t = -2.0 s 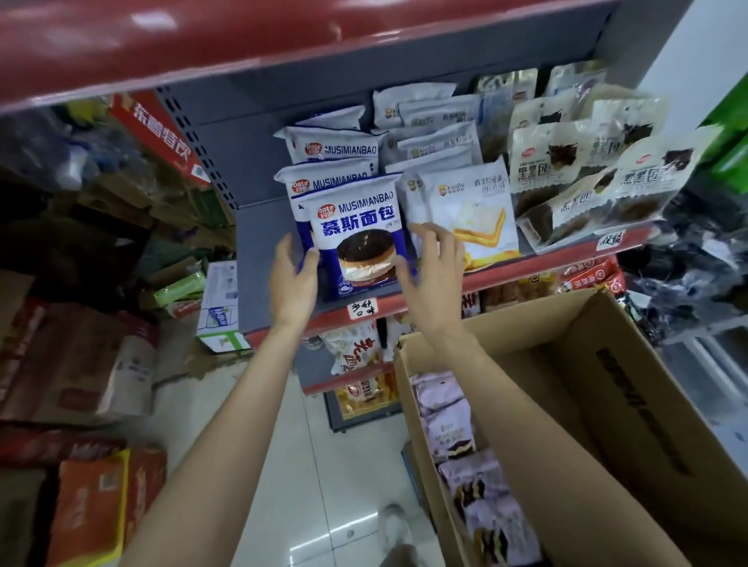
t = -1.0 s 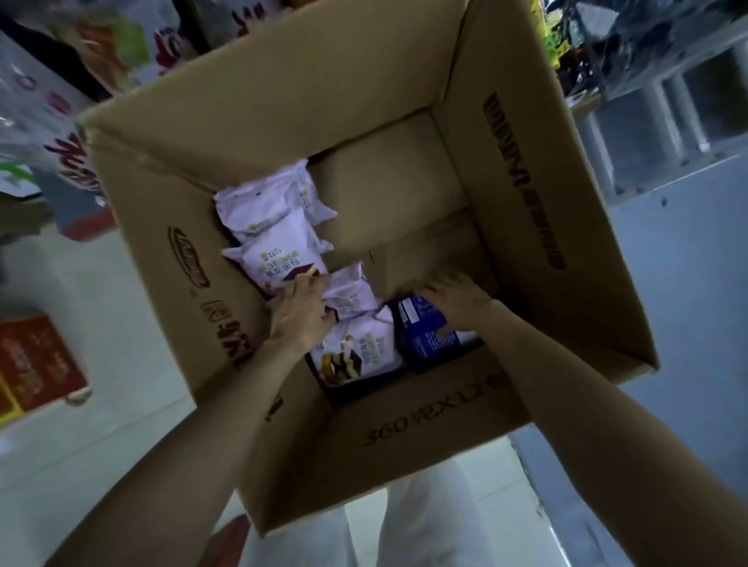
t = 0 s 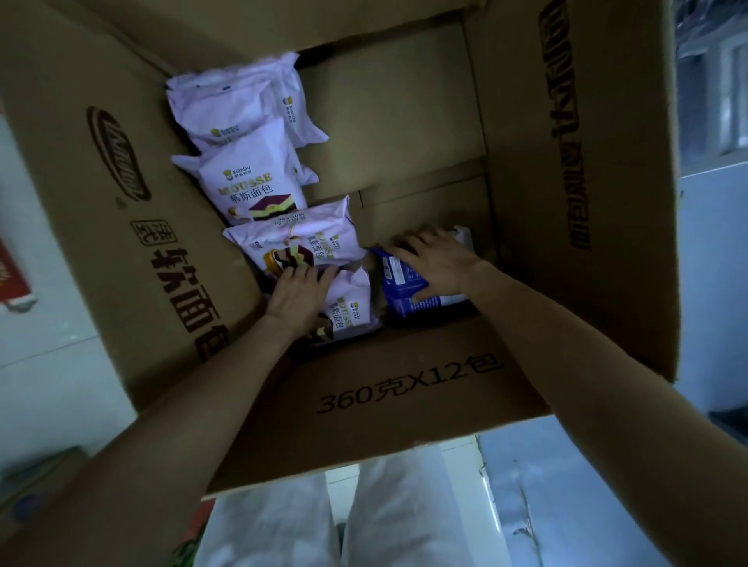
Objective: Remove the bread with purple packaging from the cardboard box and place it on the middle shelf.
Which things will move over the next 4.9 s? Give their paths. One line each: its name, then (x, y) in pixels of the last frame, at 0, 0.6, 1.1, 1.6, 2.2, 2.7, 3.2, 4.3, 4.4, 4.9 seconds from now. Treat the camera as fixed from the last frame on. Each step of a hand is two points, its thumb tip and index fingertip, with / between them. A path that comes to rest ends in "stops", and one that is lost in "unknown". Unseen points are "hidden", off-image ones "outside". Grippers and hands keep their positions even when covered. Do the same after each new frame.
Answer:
purple mousse bread packet: (339, 304) (333, 252) outside hidden hidden hidden hidden hidden hidden hidden
blue and white mousse bread packet: (423, 278) (440, 191) hidden hidden hidden hidden hidden hidden hidden hidden
left hand: (320, 334)/(324, 277) (325, 267)/(289, 231) outside unknown
right hand: (411, 300)/(387, 239) (458, 222)/(479, 152) unknown

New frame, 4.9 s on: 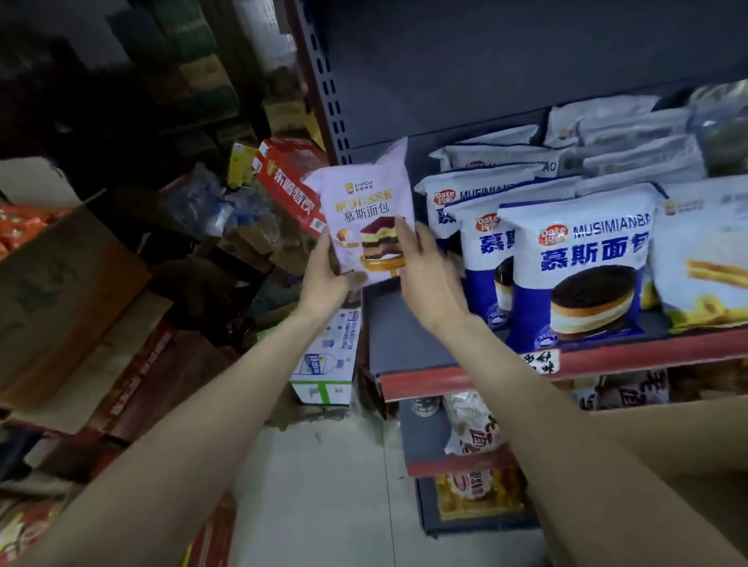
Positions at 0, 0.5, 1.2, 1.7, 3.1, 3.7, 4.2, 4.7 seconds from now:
purple mousse bread packet: (366, 216) (382, 210) hidden hidden hidden (378, 191) stops
purple mousse bread packet: outside outside outside outside outside outside outside (521, 301)
purple mousse bread packet: outside outside outside outside outside outside (506, 499) (365, 256)
left hand: (369, 275)/(348, 225) (362, 245)/(350, 231) (629, 533)/(574, 482) outside/(688, 548) outside/(698, 556) outside outside/(373, 450) (341, 255)/(330, 212)
right hand: (415, 270)/(405, 213) (419, 290)/(393, 258) outside outside outside outside outside (572, 295)/(597, 270)

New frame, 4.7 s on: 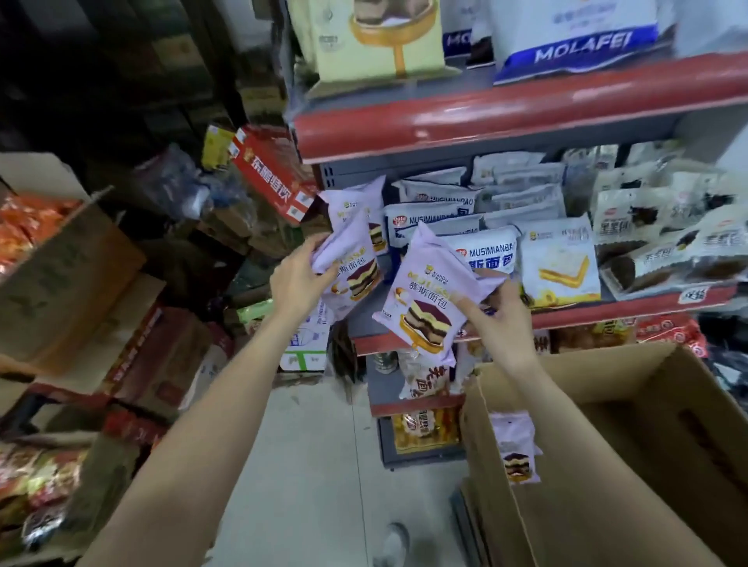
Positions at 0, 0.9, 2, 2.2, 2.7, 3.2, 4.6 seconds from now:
purple mousse bread packet: (435, 295) (364, 267) (360, 230) stops
purple mousse bread packet: (348, 264) (344, 229) (350, 210) stops
purple mousse bread packet: (515, 451) (515, 451) (515, 451) (515, 451) (515, 451) (520, 451) (666, 474)
purple mousse bread packet: (507, 416) (507, 416) (507, 416) (507, 416) (507, 416) (507, 423) (553, 447)
left hand: (334, 264)/(327, 236) (320, 224)/(330, 235) (323, 294)/(325, 282) (394, 363)/(401, 360) (509, 438)/(491, 414) (527, 424)/(519, 407) (566, 449)/(542, 442)
right hand: (454, 293)/(470, 280) (380, 257)/(397, 247) (407, 351)/(401, 329) (517, 434)/(504, 423) (575, 471)/(572, 450) (514, 461)/(531, 435) (675, 487)/(687, 486)

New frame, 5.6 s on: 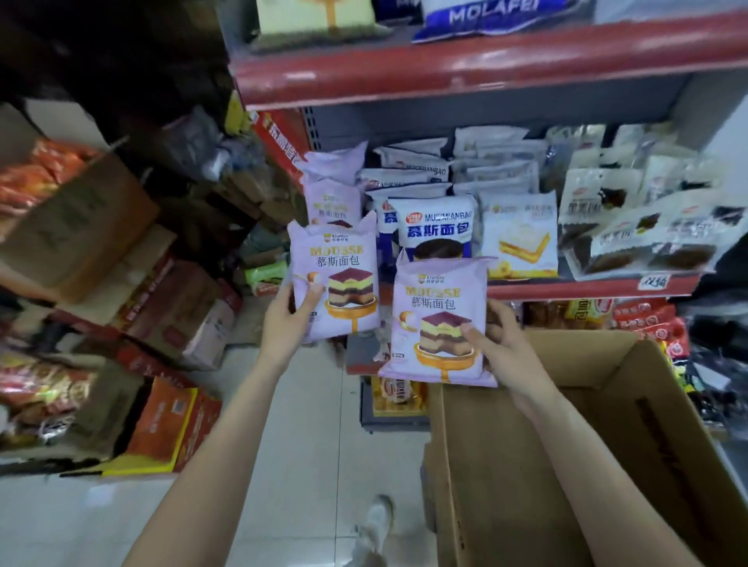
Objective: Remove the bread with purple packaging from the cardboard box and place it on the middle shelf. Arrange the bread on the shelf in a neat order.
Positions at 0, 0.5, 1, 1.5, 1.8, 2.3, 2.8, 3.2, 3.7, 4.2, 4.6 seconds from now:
purple mousse bread packet: (441, 320) (358, 243) (352, 251) stops
purple mousse bread packet: (335, 278) (324, 221) (323, 216) (325, 207) stops
cream dark-bread packet: (695, 234) (695, 234) (695, 234) (695, 234) (695, 234) (695, 234) (695, 234) (699, 232) (676, 236) (695, 240) (691, 237)
cream dark-bread packet: hidden hidden hidden (681, 157) (681, 157) (681, 157) (681, 157) (681, 157) (681, 157) (705, 158) (711, 164)
left hand: (319, 281)/(320, 292) (323, 236)/(315, 230) (307, 243)/(310, 237) (316, 260)/(327, 261) (432, 357)/(441, 351) (641, 369)/(639, 357) (655, 233)/(632, 209) (633, 223)/(632, 197) (626, 231)/(625, 202) (722, 213)/(706, 196) (715, 198)/(695, 196)
right hand: (464, 322)/(472, 299) (376, 262)/(391, 228) (373, 267)/(385, 258) (403, 295)/(401, 285) (520, 390)/(513, 382) outside outside outside (733, 223)/(719, 213) outside/(738, 152) (729, 192)/(714, 194)

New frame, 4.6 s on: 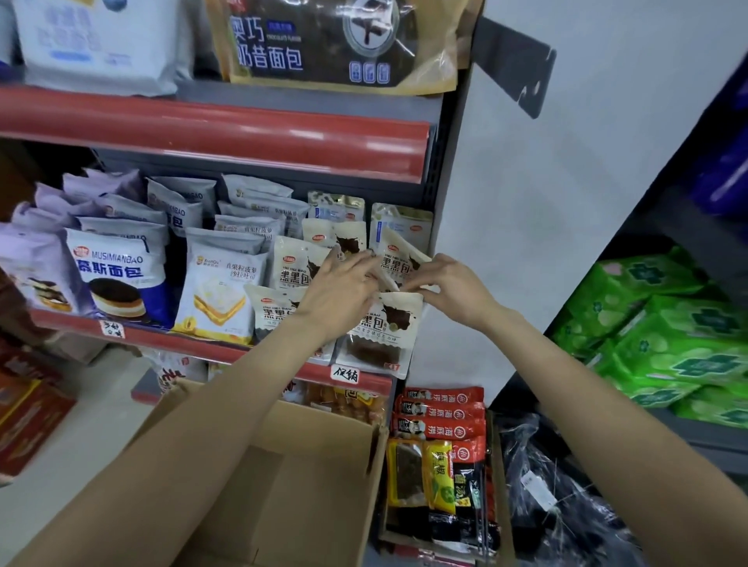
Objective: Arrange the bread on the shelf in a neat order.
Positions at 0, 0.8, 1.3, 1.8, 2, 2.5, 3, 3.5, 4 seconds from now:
cream dark-bread packet: (381, 278) (386, 302) (390, 286) (384, 273) stops
left hand: (375, 294)/(376, 288) (350, 316)/(358, 311) (359, 303)/(369, 289) (366, 351)/(359, 304) (369, 364)/(366, 319) (368, 352)/(362, 317) (378, 347)/(352, 303) (370, 346)/(346, 307) (296, 378)/(301, 352)
right hand: (411, 291)/(400, 289) (425, 249)/(423, 260) (443, 246)/(441, 239) (387, 337)/(411, 310) (402, 342)/(406, 309) (413, 308)/(412, 304) (438, 302)/(430, 295) (416, 325)/(410, 309) (397, 352)/(405, 328)

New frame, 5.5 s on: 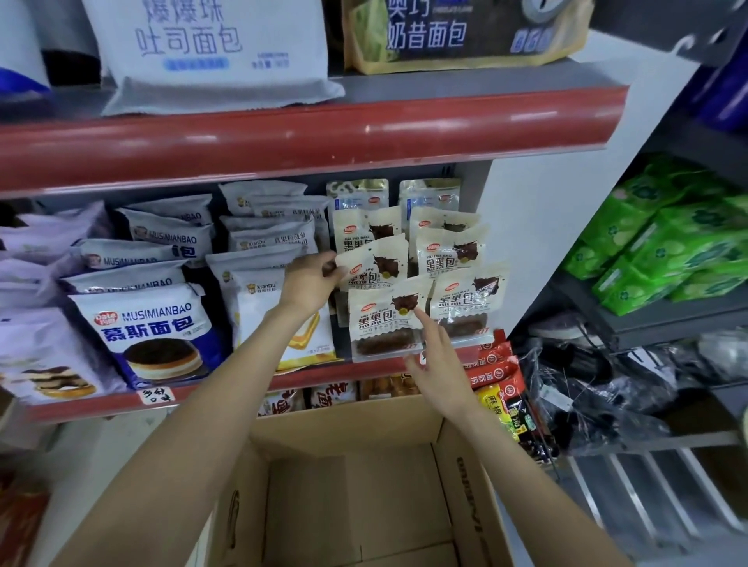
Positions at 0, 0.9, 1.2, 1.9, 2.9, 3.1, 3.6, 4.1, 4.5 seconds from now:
left hand: (344, 264)/(337, 266) (352, 256)/(343, 250) (331, 266)/(341, 265) (335, 262)/(333, 253) (326, 215)/(329, 201) (325, 210)/(325, 194) (334, 194)/(343, 193) (331, 198)/(340, 194) (284, 246)/(292, 237)
right hand: (405, 352)/(413, 302) (405, 352)/(414, 302) (404, 351)/(413, 302) (406, 352)/(415, 302) (407, 353)/(414, 302) (406, 352)/(413, 303) (404, 355)/(416, 305) (409, 354)/(416, 305) (425, 358)/(415, 328)

